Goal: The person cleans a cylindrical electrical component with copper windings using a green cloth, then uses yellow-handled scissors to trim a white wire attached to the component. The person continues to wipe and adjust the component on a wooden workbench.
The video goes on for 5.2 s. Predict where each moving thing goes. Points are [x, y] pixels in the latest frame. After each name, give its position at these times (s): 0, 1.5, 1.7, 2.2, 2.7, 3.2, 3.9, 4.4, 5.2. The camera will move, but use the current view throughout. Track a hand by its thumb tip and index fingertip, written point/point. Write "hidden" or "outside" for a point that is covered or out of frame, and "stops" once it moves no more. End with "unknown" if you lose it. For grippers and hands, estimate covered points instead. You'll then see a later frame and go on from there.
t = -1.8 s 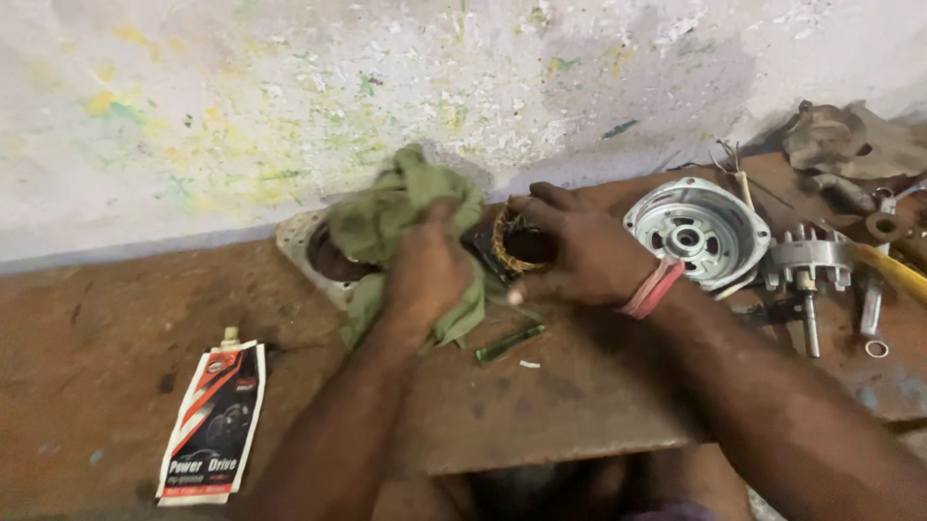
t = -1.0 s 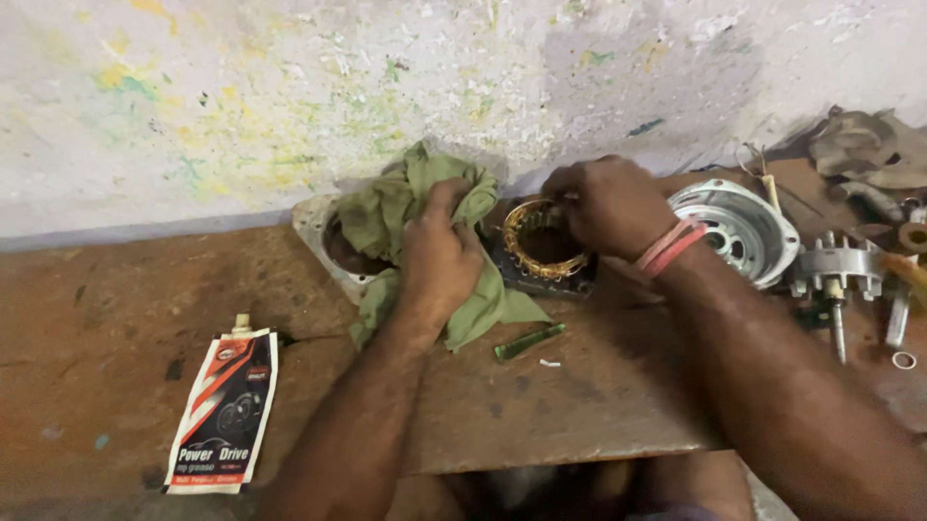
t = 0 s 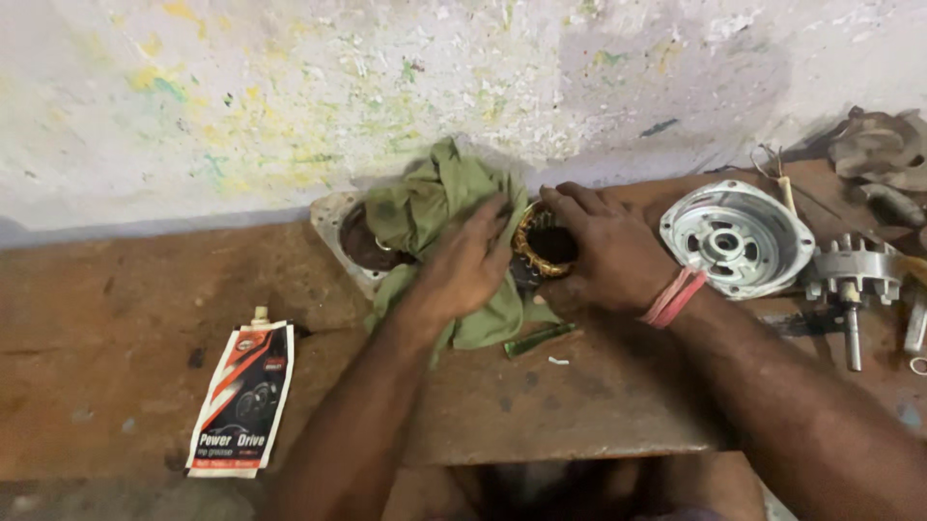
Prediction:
green cloth: [435, 217] [438, 214] [473, 236] [444, 219] [391, 229] [318, 243] stops
left hand: [505, 240]/[500, 191] [496, 204]/[493, 186] [426, 166]/[430, 144] [509, 237]/[503, 224] [286, 165]/[278, 159] [493, 258]/[493, 242] [489, 223]/[484, 223] [490, 223]/[492, 227] [520, 223]/[498, 185]
right hand: [546, 299]/[541, 188] [557, 238]/[577, 160] [576, 194]/[580, 169] [550, 205]/[548, 200] [543, 217]/[539, 202] [547, 214]/[543, 208] [554, 217]/[548, 208] [542, 239]/[542, 181] [567, 202]/[560, 192]

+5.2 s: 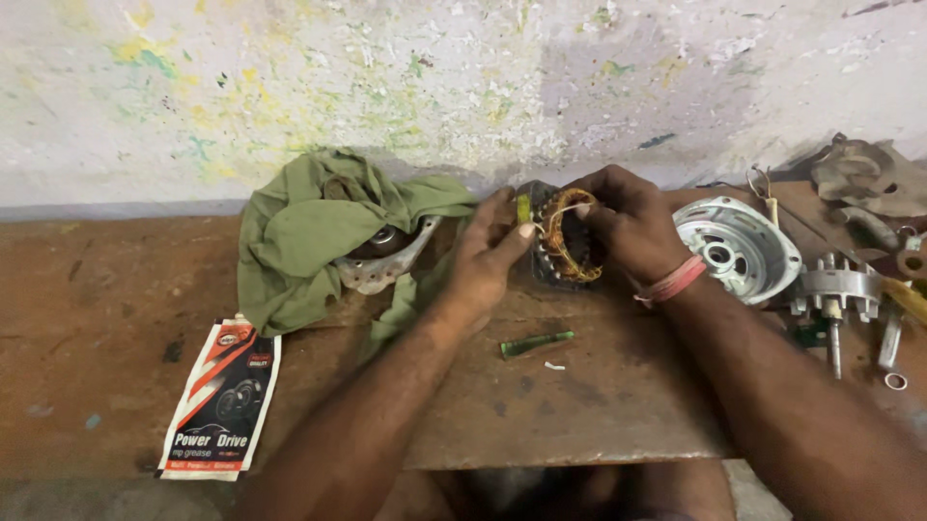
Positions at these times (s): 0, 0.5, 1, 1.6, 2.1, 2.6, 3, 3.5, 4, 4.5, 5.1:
motor stator with copper windings: [562, 234] [559, 237] [556, 234] [555, 234] [555, 233] [560, 237] [554, 242] [579, 254] [578, 250] [577, 253] [592, 251]
left hand: [535, 225]/[511, 185] [541, 233]/[523, 191] [543, 233]/[529, 192] [553, 238]/[532, 191] [545, 233]/[526, 192] [527, 225]/[522, 195] [511, 215]/[524, 202] [514, 216]/[513, 222] [530, 232]/[528, 232] [510, 219]/[508, 203] [493, 221]/[502, 217]
right hand: [581, 207]/[574, 197] [588, 215]/[590, 182] [593, 245]/[589, 237] [582, 254]/[598, 252] [585, 241]/[582, 258] [620, 198]/[618, 159] [577, 230]/[581, 202] [596, 228]/[604, 205] [589, 221]/[606, 195] [581, 213]/[600, 169] [903, 272]/outside

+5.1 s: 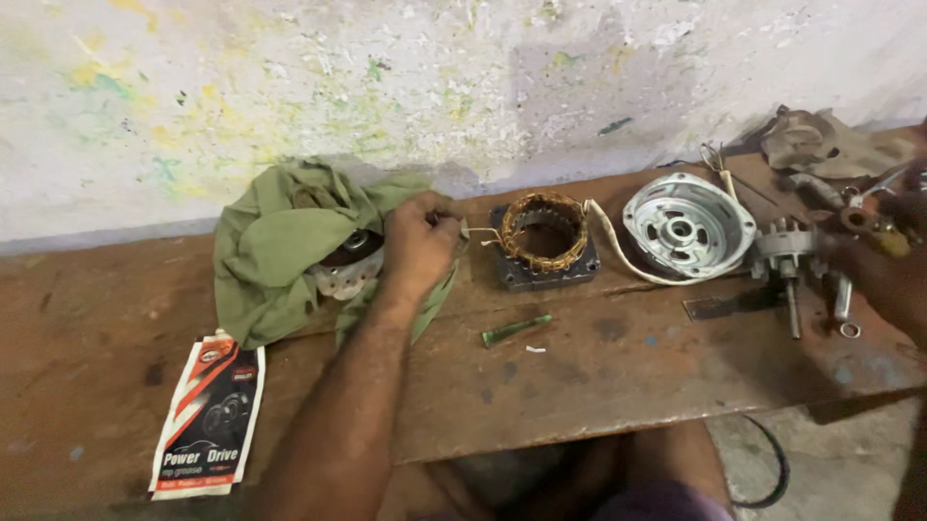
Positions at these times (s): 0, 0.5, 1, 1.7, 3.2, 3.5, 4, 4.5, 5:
yellow-handled scissors: [844, 232] [828, 233] [809, 203] [484, 240] [514, 301] [514, 302] [510, 307] [657, 231] [544, 346]
left hand: [449, 218]/[458, 213] [445, 217]/[450, 190] [483, 210]/[471, 175] [477, 211]/[495, 221] [480, 232]/[479, 227] [480, 234]/[477, 234] [464, 224]/[469, 223] [476, 234]/[477, 219] [482, 238]/[481, 227]
right hand: [824, 228]/[844, 198] [829, 256]/[830, 254] [869, 249]/[860, 224] [517, 334]/[514, 276] [548, 342]/[521, 351] [552, 337]/[519, 356] [545, 377]/[514, 358] [676, 313]/[644, 270] [607, 396]/[553, 383]

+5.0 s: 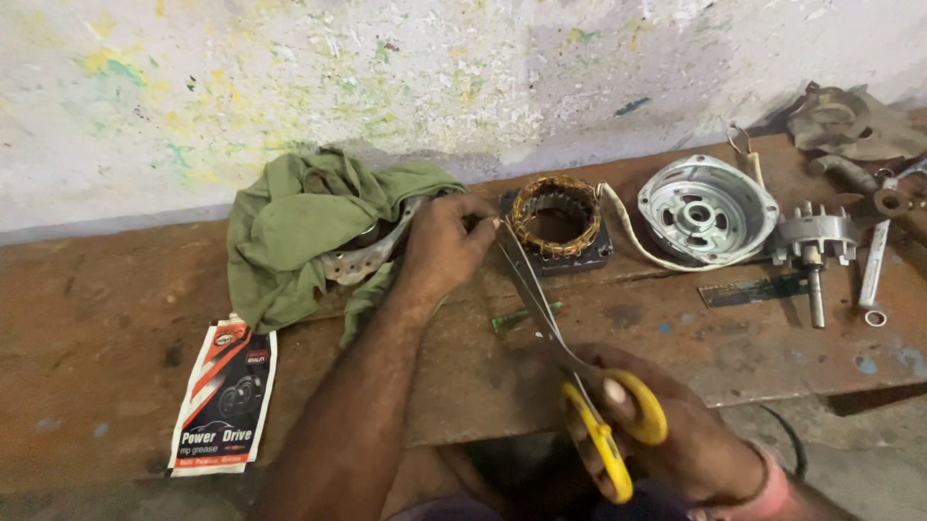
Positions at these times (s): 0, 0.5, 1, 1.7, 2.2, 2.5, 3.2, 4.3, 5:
yellow-handled scissors: [553, 334] [521, 289] [520, 285] [521, 285] [520, 285] [521, 289] [821, 165] [922, 229] [922, 229]
small green stick-shaped tool: [524, 316] [524, 316] [524, 316] [524, 316] [524, 316] [524, 316] [524, 316] [524, 316] [613, 220]
left hand: [494, 223]/[494, 212] [491, 226]/[489, 218] [490, 220]/[492, 227] [489, 221]/[489, 229] [490, 221]/[490, 230] [488, 222]/[488, 229] [500, 194]/[474, 194] [425, 167]/[413, 165] [536, 232]/[512, 180]
right hand: [617, 386]/[563, 372] [554, 319]/[530, 345] [558, 323]/[530, 312] [564, 318]/[539, 334] [556, 326]/[527, 310] [547, 340]/[525, 306] [801, 250]/[831, 214] [785, 318]/[787, 291] [621, 225]/[623, 221]

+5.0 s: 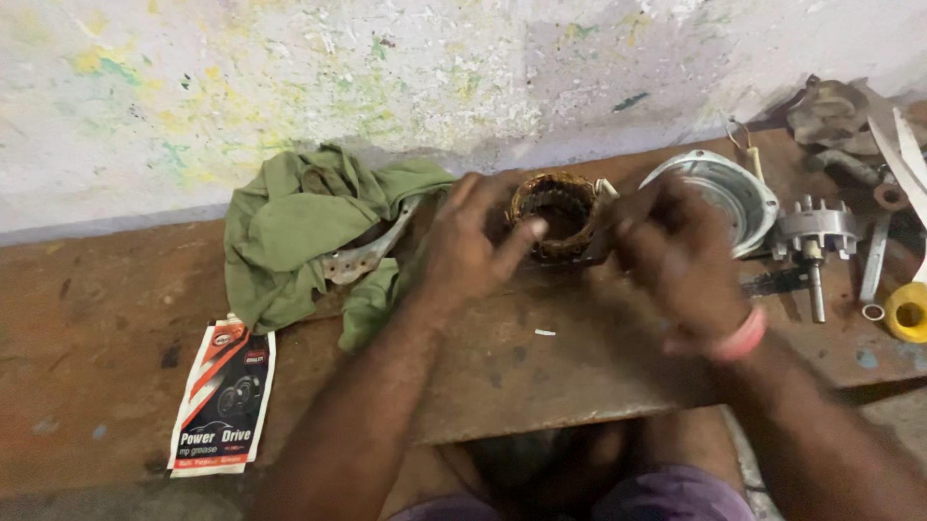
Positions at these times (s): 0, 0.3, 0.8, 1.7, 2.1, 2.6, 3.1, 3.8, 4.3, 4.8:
motor stator with copper windings: [556, 217] [557, 223] [533, 220] [528, 218] [531, 214] [527, 217] [530, 220] [524, 220] [530, 217] [538, 221]
small green stick-shaped tool: [614, 226] [647, 195] [600, 233] hidden hidden hidden [595, 284] [595, 284] [595, 284] hidden
dark flat saw blade piece: [772, 284] [772, 284] [772, 284] [772, 284] [772, 284] [772, 284] [714, 306] hidden hidden [613, 256]
left hand: [542, 232]/[518, 180] [580, 293]/[567, 216] [569, 274]/[552, 241] [562, 268]/[547, 242] [561, 271]/[547, 242] [558, 271]/[547, 245] [570, 271]/[546, 248] [592, 290]/[594, 252] [546, 225]/[544, 213] [583, 263]/[516, 167]
right hand: [628, 226]/[630, 222] [643, 210]/[642, 208] [606, 231]/[620, 223] [581, 222]/[603, 225] [589, 218]/[597, 218] [575, 216]/[597, 219] [710, 309]/[694, 280] [618, 280]/[628, 264] [608, 259]/[615, 211] [605, 253]/[597, 228]

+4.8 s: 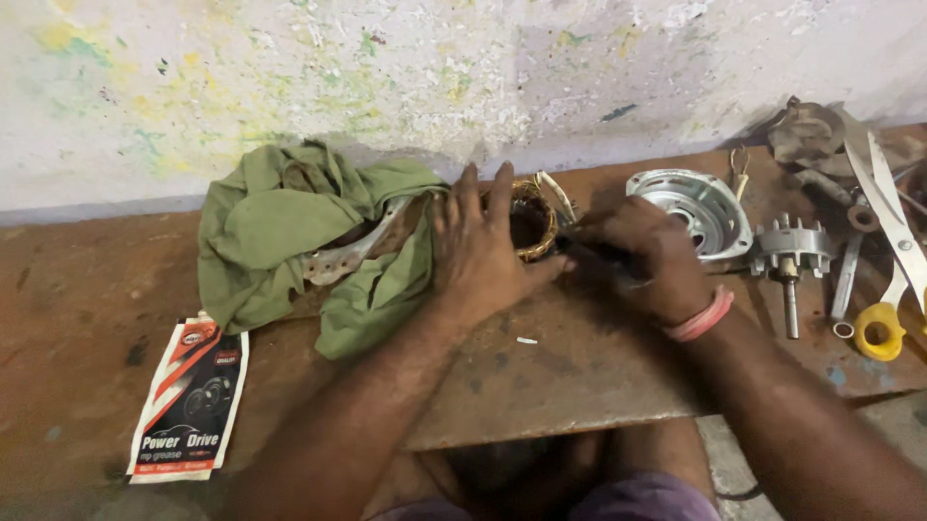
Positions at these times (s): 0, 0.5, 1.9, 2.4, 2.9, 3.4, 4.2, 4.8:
motor stator with copper windings: [521, 221] [506, 220] stops
dark flat saw blade piece: [601, 258] [592, 280] [581, 273] [583, 267] [586, 276] [578, 254] [586, 266] [576, 256]
left hand: [566, 264]/[502, 166] [521, 267]/[507, 165] stops
right hand: [588, 255]/[582, 229] [575, 271]/[564, 242] [574, 270]/[557, 243] [570, 263]/[556, 237] [569, 269]/[552, 238] [567, 259]/[556, 231] stops

